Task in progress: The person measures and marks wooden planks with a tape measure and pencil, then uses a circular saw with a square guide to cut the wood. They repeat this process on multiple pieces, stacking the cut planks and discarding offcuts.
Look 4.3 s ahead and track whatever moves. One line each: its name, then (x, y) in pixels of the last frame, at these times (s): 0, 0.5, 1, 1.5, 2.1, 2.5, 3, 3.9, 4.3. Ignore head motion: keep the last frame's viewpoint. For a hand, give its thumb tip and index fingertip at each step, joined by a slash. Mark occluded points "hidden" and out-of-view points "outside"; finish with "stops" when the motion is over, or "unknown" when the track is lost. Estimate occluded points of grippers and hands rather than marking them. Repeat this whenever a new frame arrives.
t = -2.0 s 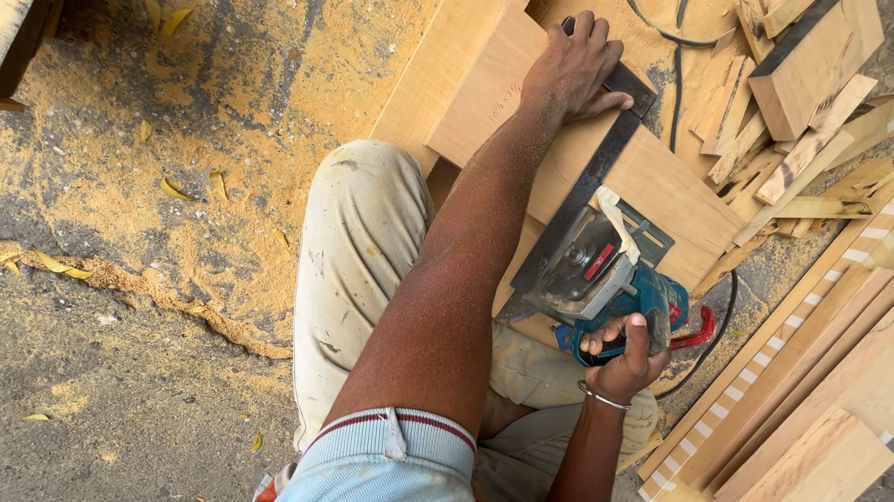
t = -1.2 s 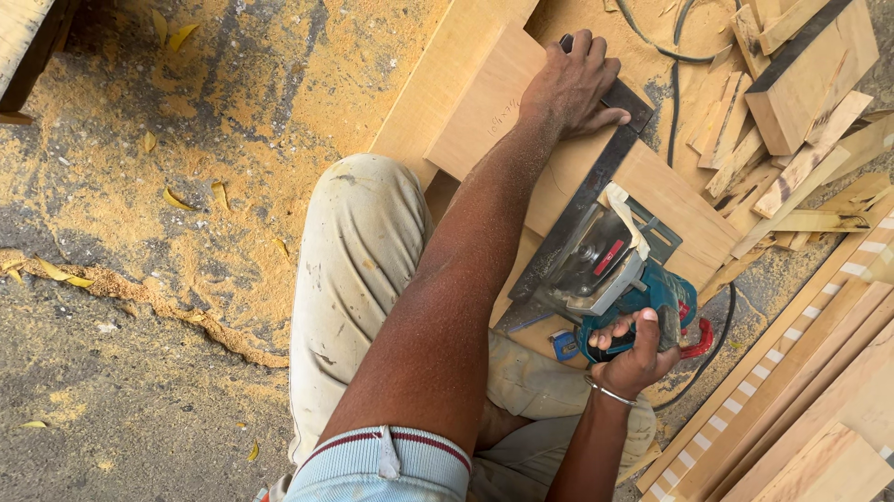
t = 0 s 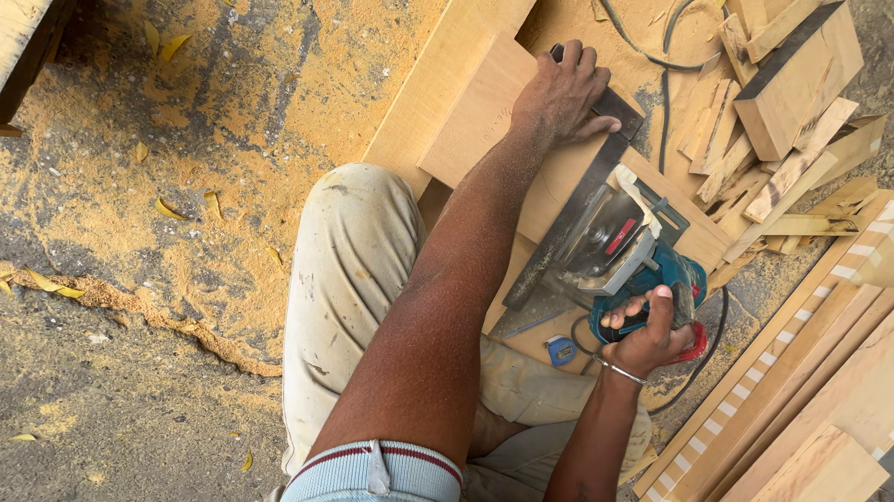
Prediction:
teal circular saw: (626, 255) (630, 247) (639, 234) (644, 219) (653, 195) (679, 181) (689, 349) (633, 330) (686, 387)
black metal try square: (578, 204) (578, 207) (576, 206) (574, 202) (566, 202) (564, 185) (522, 193) (532, 186) (522, 190)
wide light wooden board piece: (486, 123) (485, 126) (484, 125) (480, 123) (475, 128) (491, 155) (483, 164) (502, 166) (513, 182)
left hand: (619, 128)/(585, 74) (616, 129)/(582, 77) (613, 130)/(579, 80) (611, 127)/(581, 78) (604, 128)/(570, 79) (593, 133)/(567, 77) (568, 135)/(535, 87) (585, 133)/(560, 80) (504, 147)/(456, 106)
right hand: (667, 286)/(650, 302) (671, 276)/(654, 292) (681, 263)/(662, 277) (688, 247)/(673, 261) (702, 216)/(685, 230) (735, 209)/(717, 219) (687, 397)/(680, 390) (617, 367)/(621, 359) (623, 407)/(615, 399)

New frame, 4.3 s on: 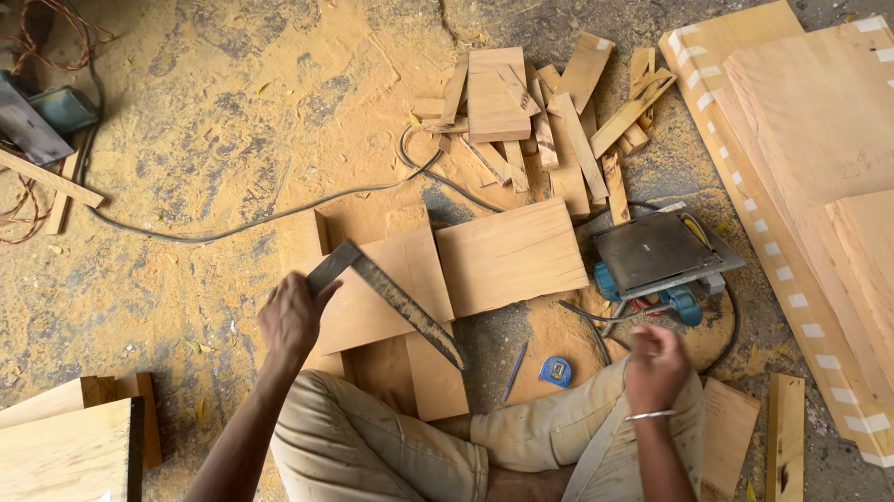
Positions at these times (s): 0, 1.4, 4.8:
black metal try square: (388, 290) (507, 385) hidden
wide light wooden board piece: (377, 293) (385, 282) (785, 88)
left hand: (339, 288)/(306, 298) (358, 300)/(319, 308) unknown
right hand: (636, 328)/(640, 329) (493, 385)/(515, 375) (716, 106)/(737, 75)

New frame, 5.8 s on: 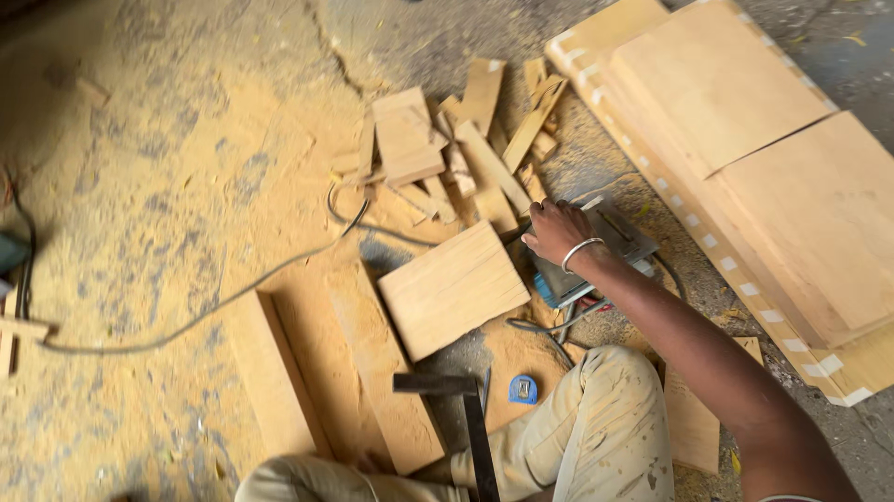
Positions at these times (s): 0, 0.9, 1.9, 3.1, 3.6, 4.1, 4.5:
wide wooden board piece with rough edge: (454, 289) (448, 308) (392, 300) (351, 374) (325, 377) (348, 383) (348, 384)
blue tape measure: (522, 389) (522, 389) (522, 389) (522, 389) (523, 401) (524, 414) (525, 424)
blue pencil: (486, 389) (486, 389) (486, 389) (486, 389) (486, 389) (503, 398) (517, 405)
thick narrow wooden plank: (272, 379) (272, 379) (246, 411) (278, 422) stops
right hand: (525, 244)/(534, 213) (427, 317)/(425, 268) (337, 338)/(369, 290) (340, 344)/(338, 326) (494, 426)/(489, 417) (506, 429)/(505, 425) (528, 437)/(533, 402)

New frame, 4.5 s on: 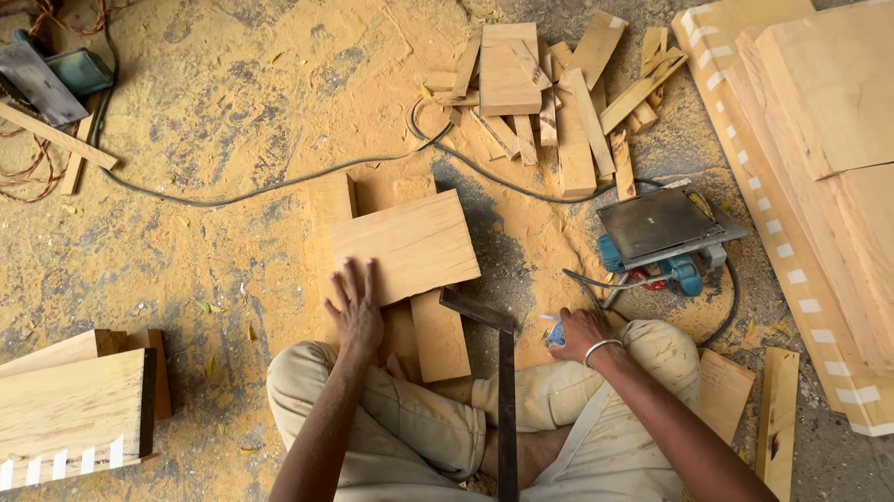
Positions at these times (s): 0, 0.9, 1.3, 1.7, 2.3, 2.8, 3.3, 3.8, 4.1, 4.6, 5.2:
blue tape measure: (556, 335) (506, 372) (491, 380) (479, 378) (480, 312) (491, 218) (475, 223) (477, 231) (477, 233) (479, 228) (550, 266)
blue pencil: (550, 319) (536, 333) (517, 338) (492, 343) (477, 307) (486, 208) (464, 209) (462, 214) (463, 220) (470, 217) (558, 243)
left hand: (361, 310)/(367, 260) (504, 383)/(496, 366) (490, 379)/(489, 364) (482, 371)/(484, 369) (404, 316)/(408, 319) (335, 269)/(333, 279) (332, 261)/(324, 262) (330, 262)/(321, 262) (333, 261)/(324, 263) (461, 277)/(433, 241) (400, 288)/(406, 247)
right hand: (554, 347)/(568, 320) (509, 347)/(523, 351) (506, 352)/(502, 351) (490, 354)/(495, 366) (487, 327)/(508, 328) (492, 229)/(511, 217) (478, 228)/(484, 226) (483, 236)/(486, 236) (484, 240)/(487, 237) (485, 240)/(491, 236) (537, 263)/(552, 280)

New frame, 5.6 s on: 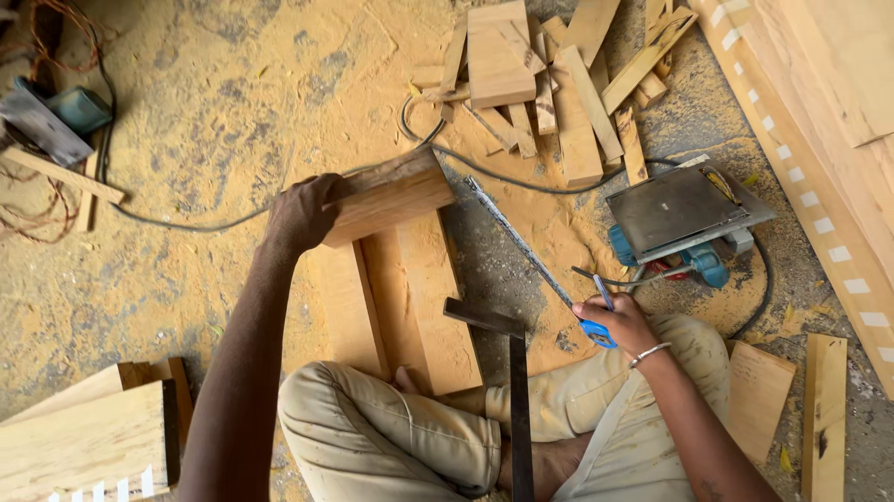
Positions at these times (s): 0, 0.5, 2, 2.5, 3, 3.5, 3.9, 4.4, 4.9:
wide wooden board piece with rough edge: (384, 198) (381, 178) (402, 265) stops
blue tape measure: (596, 332) (604, 327) (581, 350) (561, 366) (489, 384) (510, 259) (496, 252) (490, 247) (480, 238)
blue pencil: (603, 293) (611, 286) (568, 320) (548, 329) (468, 366) (496, 245) (486, 238) (470, 223) (490, 210)
left hand: (336, 209)/(339, 190) (323, 171)/(329, 144) (414, 336)/(392, 311) (471, 351)/(453, 340) (477, 382)/(485, 387) (339, 304)/(341, 323) (376, 294)/(362, 285) (491, 290)/(461, 249) (500, 299)/(469, 243)
right hand: (579, 311)/(586, 327) (586, 300)/(585, 312) (554, 334)/(579, 344) (530, 334)/(546, 346) (452, 385)/(489, 359) (500, 268)/(529, 257) (485, 261)/(517, 247) (468, 230)/(491, 236) (462, 214)/(464, 219)

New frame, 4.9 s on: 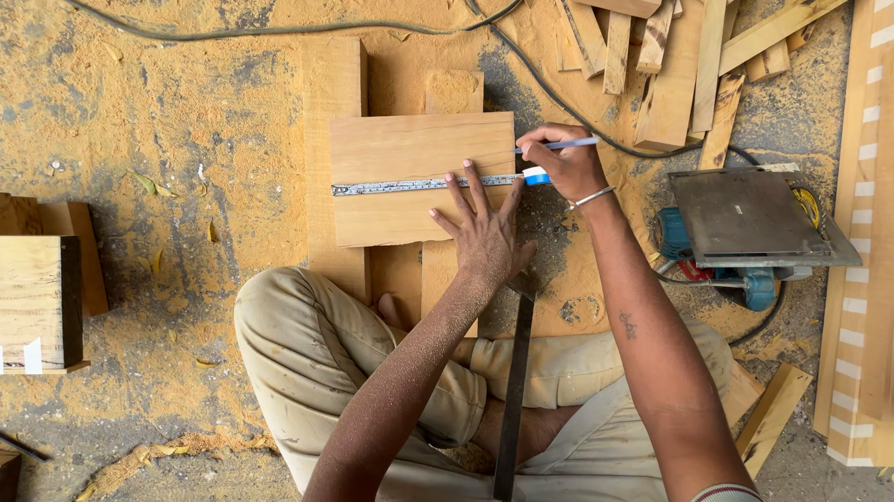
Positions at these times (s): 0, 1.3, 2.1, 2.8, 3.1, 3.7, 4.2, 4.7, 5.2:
black metal try square: (521, 346) (521, 346) (521, 346) (521, 346) (521, 346) (521, 346) (527, 308) (505, 241) (494, 181)
blue pencil: (562, 144) (555, 150) (553, 150) (554, 146) (533, 169) (583, 277) (585, 252) (596, 256) (554, 293)
left hand: (534, 251)/(519, 176) (534, 249)/(522, 171) (535, 249)/(522, 173) (535, 251)/(518, 174) (536, 244)/(513, 179) (534, 322)/(548, 280) (506, 263)/(510, 248) (459, 195)/(444, 157) (461, 130)/(436, 102)
right hand: (527, 139)/(522, 144) (518, 165)/(520, 160) (519, 163)/(522, 159) (518, 152)/(520, 154) (511, 177)/(522, 179) (554, 283)/(566, 291) (580, 251)/(605, 242) (579, 245)/(596, 242) (525, 293)/(526, 298)

